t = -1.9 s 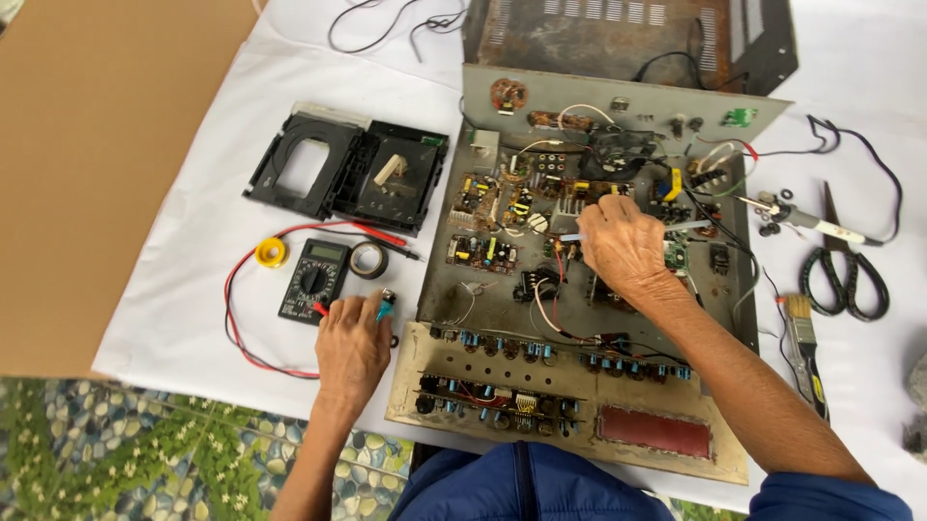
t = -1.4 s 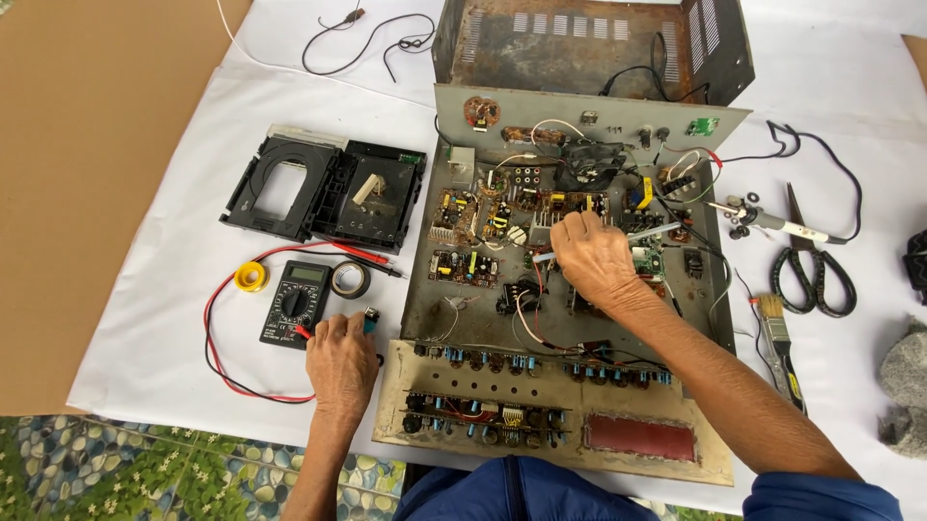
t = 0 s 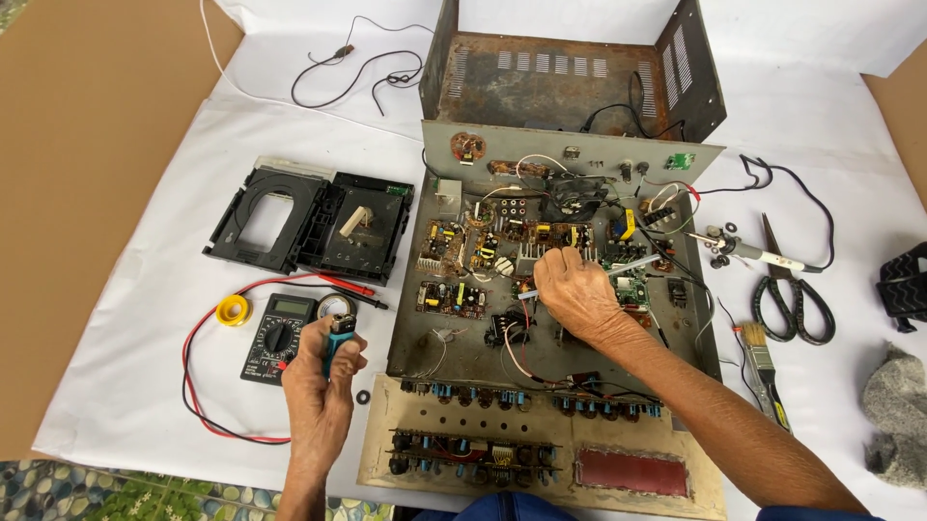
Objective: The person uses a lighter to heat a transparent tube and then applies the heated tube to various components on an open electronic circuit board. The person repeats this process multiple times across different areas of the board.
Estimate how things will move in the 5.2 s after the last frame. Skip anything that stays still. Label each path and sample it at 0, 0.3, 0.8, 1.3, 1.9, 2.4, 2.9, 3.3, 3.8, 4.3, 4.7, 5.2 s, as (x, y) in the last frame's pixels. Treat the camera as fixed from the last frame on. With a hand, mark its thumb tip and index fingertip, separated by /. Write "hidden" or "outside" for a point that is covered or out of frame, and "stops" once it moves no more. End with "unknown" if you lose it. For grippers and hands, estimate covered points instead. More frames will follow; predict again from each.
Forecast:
blue lighter: (336, 342) (372, 337) (495, 317) (475, 305) (464, 310) (460, 306) (496, 325) (492, 326) (482, 315) (472, 318) (511, 336) (523, 340)
translucent glue stick (tube): (610, 272) (606, 272) (610, 274) (609, 268) (625, 242) (731, 255) (798, 326) (750, 315) (744, 304) (714, 291) (730, 289) (688, 291)
left hand: (347, 345)/(345, 328) (382, 346)/(391, 326) (508, 328)/(523, 306) (488, 316)/(500, 294) (473, 319)/(488, 302) (468, 309)/(483, 293) (507, 334)/(522, 315) (501, 334)/(518, 316) (492, 324)/(507, 305) (486, 321)/(499, 315) (525, 341)/(541, 326) (556, 340)/(547, 347)
right hand: (568, 264)/(555, 283) (565, 262)/(554, 283) (565, 261)/(556, 285) (565, 260)/(556, 278) (584, 242)/(577, 247) (725, 227)/(688, 226) (837, 304)/(783, 293) (789, 308)/(757, 312) (749, 302)/(727, 291) (725, 288)/(687, 286) (739, 291)/(710, 284) (700, 284)/(685, 281)

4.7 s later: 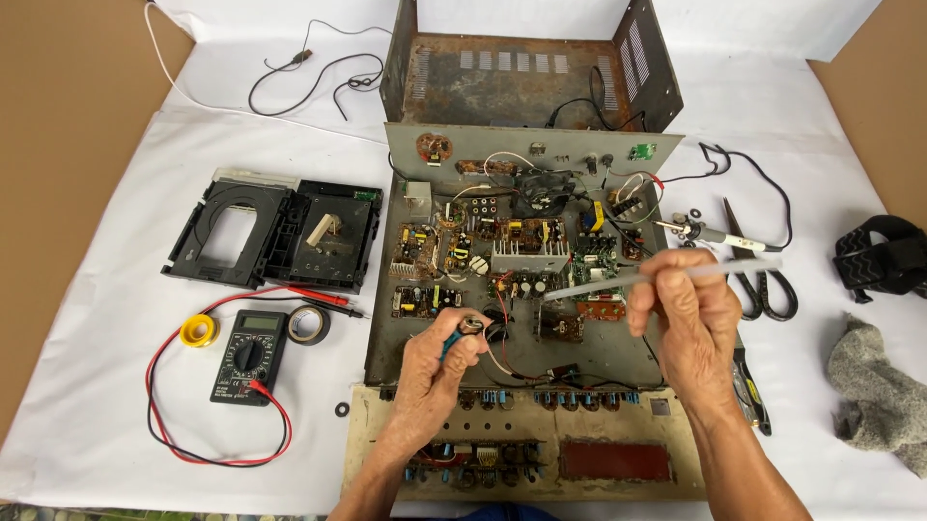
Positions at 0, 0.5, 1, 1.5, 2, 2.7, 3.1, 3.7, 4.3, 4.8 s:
blue lighter: (458, 339) (471, 341) (452, 348) (441, 342) (485, 369) (503, 372) (486, 338) (460, 338) (467, 336) (471, 331)
translucent glue stick (tube): (663, 276) (625, 281) (630, 273) (618, 284) (587, 306) (622, 294) (631, 306) (647, 286) (611, 296) (592, 302)
left hand: (470, 343)/(489, 326) (503, 339)/(497, 347) (493, 344)/(481, 341) (492, 326)/(487, 316) (509, 345)/(512, 351) (538, 378)/(546, 345) (502, 346)/(521, 320) (486, 321)/(484, 358) (490, 323)/(478, 351) (493, 326)/(484, 338)
right hand: (670, 278)/(645, 273) (635, 273)/(622, 272) (644, 263)/(631, 264) (626, 275)/(614, 279) (583, 299)/(576, 302) (629, 301)/(614, 287) (643, 313)/(624, 298) (646, 283)/(634, 280) (597, 287)/(585, 292) (579, 297)/(567, 298)

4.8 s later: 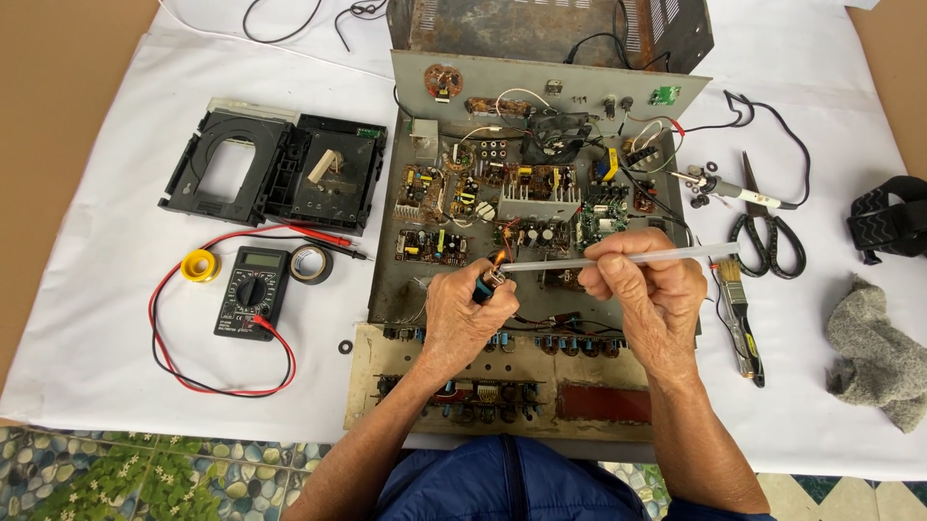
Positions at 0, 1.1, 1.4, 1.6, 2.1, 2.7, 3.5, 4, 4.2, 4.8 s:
blue lighter: (484, 287) (496, 282) (361, 263) (316, 290) (318, 309) (320, 310) (320, 333) stops
translucent glue stick (tube): (620, 259) (654, 256) (806, 212) (785, 234) (752, 243) (702, 236) (625, 220) (505, 222) (505, 221) (491, 231)
left hand: (506, 282)/(496, 295) (533, 290)/(508, 283) (383, 255)/(374, 235) (334, 289)/(309, 274) (336, 313)/(308, 297) (337, 302)/(312, 295) (449, 272)/(450, 252) (438, 264)/(449, 242) (438, 261)/(445, 241) (428, 245)/(433, 229)
right hand: (607, 253)/(592, 254) (643, 246)/(624, 242) (868, 231)/(851, 219) (820, 244)/(804, 240) (774, 235)/(757, 236) (703, 230)/(688, 229) (613, 216)/(603, 215) (495, 225)/(495, 229) (490, 226)/(493, 228) (480, 235)/(478, 237)

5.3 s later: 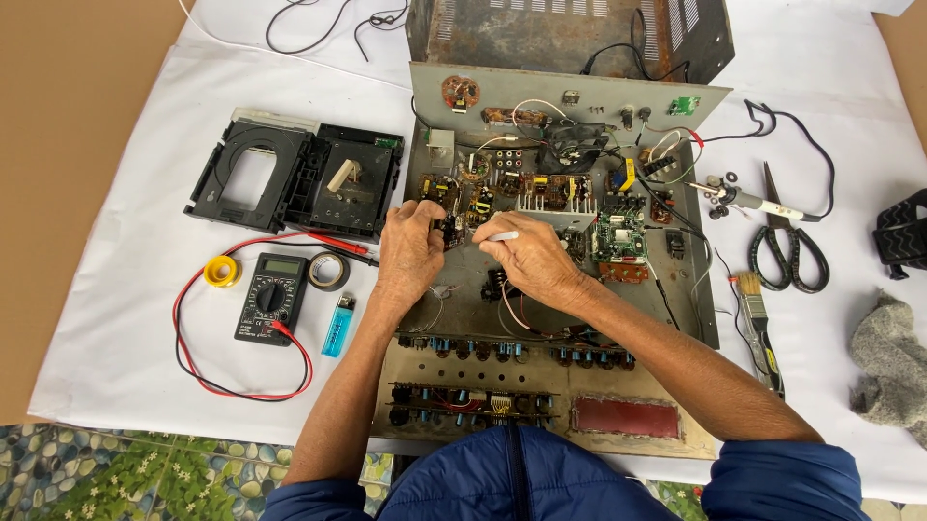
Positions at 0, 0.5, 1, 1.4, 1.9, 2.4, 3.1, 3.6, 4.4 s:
translucent glue stick (tube): (488, 239) (478, 240) (484, 242) (498, 237) (511, 227) (504, 243) (493, 236) (500, 241) (499, 248)
small circuit board with yellow transformers: (440, 230) (434, 228) (442, 231) (453, 242) (464, 256) stops
left hand: (433, 234)/(439, 220) (428, 232)/(434, 216) (435, 237)/(443, 222) (446, 246)/(454, 231) (457, 257)/(464, 244) (455, 274)/(464, 245) (452, 278)/(466, 247) (457, 259)/(463, 246) (462, 267)/(465, 248)
right hand: (482, 240)/(478, 241) (469, 240)/(461, 242) (476, 245)/(474, 246) (485, 242)/(487, 241) (500, 232)/(502, 231) (493, 250)/(493, 248) (485, 250)/(489, 252) (483, 249)/(495, 246) (487, 265)/(498, 261)

